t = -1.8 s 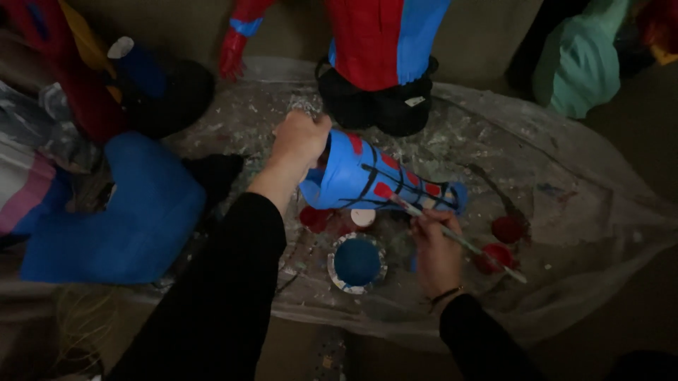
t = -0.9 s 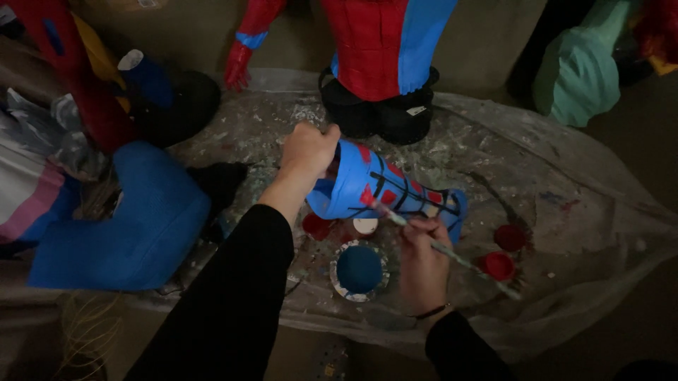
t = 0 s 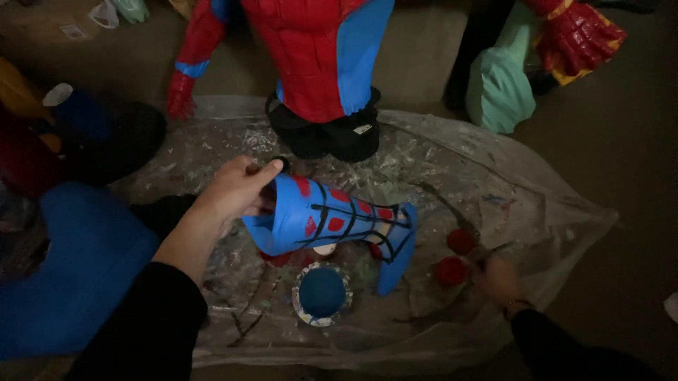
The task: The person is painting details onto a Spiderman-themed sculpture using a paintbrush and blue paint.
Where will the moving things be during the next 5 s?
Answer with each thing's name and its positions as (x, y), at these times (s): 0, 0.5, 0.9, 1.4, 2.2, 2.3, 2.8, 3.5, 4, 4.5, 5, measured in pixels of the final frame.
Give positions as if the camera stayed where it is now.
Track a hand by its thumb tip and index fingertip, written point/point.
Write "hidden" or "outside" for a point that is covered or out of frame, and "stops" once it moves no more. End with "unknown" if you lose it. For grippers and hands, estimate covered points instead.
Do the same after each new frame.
long paintbrush: (496, 257) (505, 260) (442, 264) (454, 276) (474, 276) (471, 273) (477, 273) (468, 245) (467, 242) (460, 250) (462, 239)
left hand: (279, 158)/(262, 174) (281, 164)/(265, 181) (286, 164)/(265, 181) (286, 164)/(268, 183) (286, 167)/(267, 185) (286, 167)/(267, 184) (287, 169)/(266, 186) (292, 169)/(273, 186) (293, 170)/(277, 182) (299, 173)/(275, 185) (300, 166)/(279, 179)
right hand: (469, 263)/(478, 271) (491, 257)/(488, 265) (415, 253)/(416, 253) (425, 259)/(419, 274) (442, 249)/(435, 262) (441, 249)/(445, 252) (449, 242)/(441, 248) (432, 229)/(432, 230) (431, 226)/(427, 237) (433, 230)/(430, 237) (428, 228)/(429, 244)

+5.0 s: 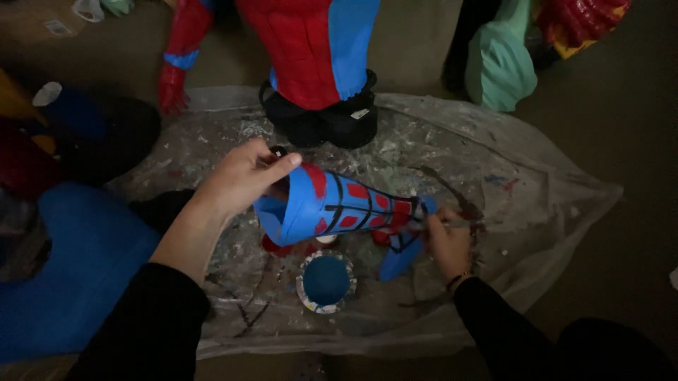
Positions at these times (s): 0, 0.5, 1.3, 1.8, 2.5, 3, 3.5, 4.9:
long paintbrush: (468, 224) (476, 228) (467, 230) (467, 236) (481, 233) (465, 229) (461, 243) (485, 241)
left hand: (300, 157)/(279, 171) (301, 154)/(279, 170) (306, 154)/(279, 172) (306, 151)/(280, 168) (308, 149)/(294, 159) (311, 150)/(295, 160) (315, 152)/(296, 160) (319, 151)/(296, 161)
right hand: (433, 215)/(434, 231) (437, 206)/(441, 221) (431, 215)/(430, 227) (432, 210)/(433, 225) (430, 209)/(433, 225) (412, 210)/(413, 224) (421, 207)/(421, 225) (426, 212)/(431, 228)

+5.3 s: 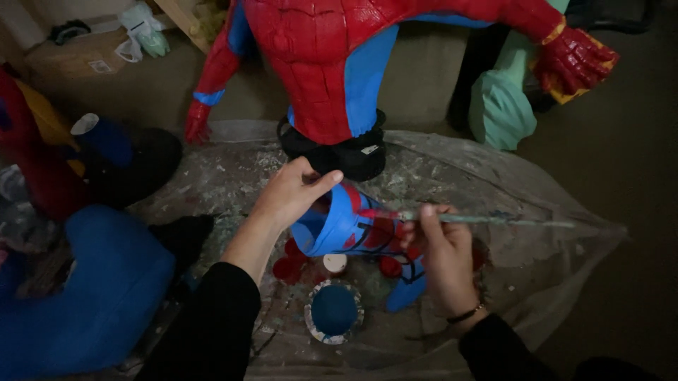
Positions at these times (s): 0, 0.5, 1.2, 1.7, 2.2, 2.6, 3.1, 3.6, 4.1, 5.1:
long paintbrush: (466, 219) (461, 222) (471, 206) (467, 192) (487, 230) (459, 280) (436, 285) (518, 271) (509, 272) (497, 263)
left hand: (340, 175)/(318, 183) (343, 176)/(321, 182) (347, 182)/(319, 186) (350, 184)/(322, 187) (350, 179)/(323, 183) (350, 172)/(326, 179) (352, 171)/(325, 180) (339, 167)/(316, 179) (335, 177)/(303, 185) (351, 171)/(326, 181)
right hand: (436, 209)/(422, 216) (427, 214)/(416, 212) (424, 204)/(423, 206) (421, 194)/(415, 197) (426, 220)/(420, 219) (419, 235)/(412, 232) (409, 251)/(406, 246) (468, 242)/(461, 239) (480, 274)/(485, 279) (455, 219)/(454, 232)

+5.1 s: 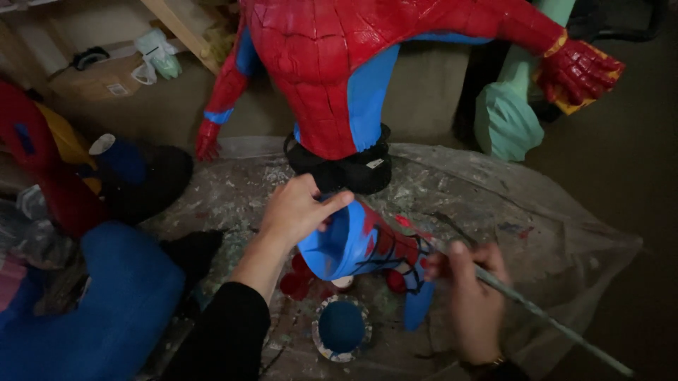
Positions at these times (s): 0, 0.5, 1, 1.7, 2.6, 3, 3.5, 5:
long paintbrush: (509, 293) (482, 311) (477, 296) (462, 307) (508, 289) (500, 302) (517, 266) (492, 324)
left hand: (353, 197)/(328, 207) (353, 198)/(329, 209) (354, 191)/(322, 205) (353, 192)/(317, 205) (367, 203)/(331, 214) stops
right hand: (462, 245)/(461, 259) (416, 265)/(422, 283) (405, 257)/(411, 278) (423, 257)/(423, 275) (455, 251)/(455, 263) (424, 249)/(435, 270) (435, 232)/(441, 252) (426, 256)/(432, 273)

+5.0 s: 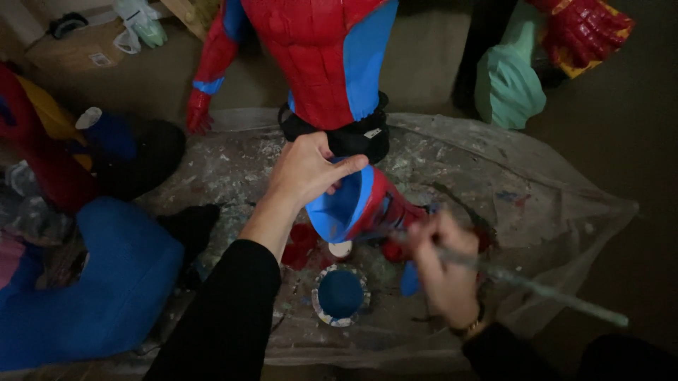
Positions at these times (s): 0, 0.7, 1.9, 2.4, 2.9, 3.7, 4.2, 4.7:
blue and red Spiderman boot sculpture: (376, 211) (381, 209) (384, 216) (403, 211) (415, 207) (402, 225) (396, 236) (376, 248)
long paintbrush: (493, 273) (481, 301) (538, 266) (509, 277) (527, 273) (534, 292) (555, 290) (558, 297)
left hand: (367, 163)/(328, 167) (368, 150)/(329, 180) (385, 161)/(339, 167) (396, 161)/(366, 154) (405, 168)/(400, 136) (406, 183)/(418, 172) (392, 204)/(391, 186) (339, 220)/(333, 194)
right hand: (427, 211)/(432, 228) (430, 239)/(431, 247) (506, 243)/(504, 247) (477, 273)/(492, 292) (492, 266)/(502, 297) (503, 273)/(497, 303) (523, 263)/(503, 284) (526, 267)/(504, 278)

